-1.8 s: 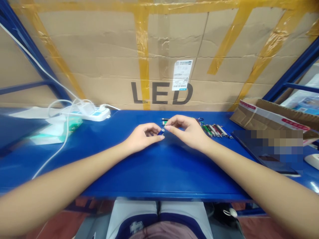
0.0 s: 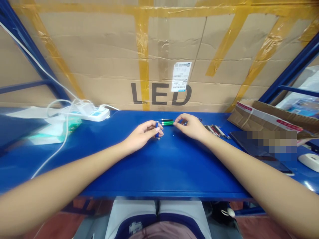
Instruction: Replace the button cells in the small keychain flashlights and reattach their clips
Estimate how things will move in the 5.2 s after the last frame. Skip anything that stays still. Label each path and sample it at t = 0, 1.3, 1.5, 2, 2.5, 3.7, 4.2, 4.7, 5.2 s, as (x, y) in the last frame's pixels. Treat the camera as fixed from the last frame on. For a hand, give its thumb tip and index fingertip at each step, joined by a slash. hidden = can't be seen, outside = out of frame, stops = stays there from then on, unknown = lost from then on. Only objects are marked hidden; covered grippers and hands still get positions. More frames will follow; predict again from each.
small blue keychain flashlight: (158, 128) (151, 132) (151, 131) (151, 130) (153, 130) hidden (160, 137) (158, 137) (157, 136)
left hand: (161, 128)/(162, 129) (164, 132)/(163, 137) (165, 133)/(163, 137) (165, 131)/(163, 137) (164, 132)/(163, 136) (168, 134)/(166, 140) (165, 138)/(163, 141) (163, 129)/(159, 133) (165, 139)/(166, 135)
right hand: (174, 124)/(176, 124) (164, 136)/(164, 135) (165, 136)/(164, 135) (166, 136)/(168, 139) (165, 133)/(167, 137) (168, 134)/(171, 141) (164, 133)/(170, 139) (168, 125)/(169, 132) (163, 141)/(161, 138)

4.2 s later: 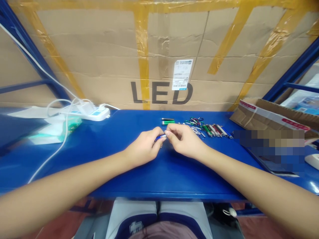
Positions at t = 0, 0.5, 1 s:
left hand: (165, 138)/(163, 141) (164, 129)/(160, 133) (165, 139)/(166, 135)
right hand: (164, 133)/(171, 139) (169, 124)/(170, 132) (163, 141)/(161, 138)

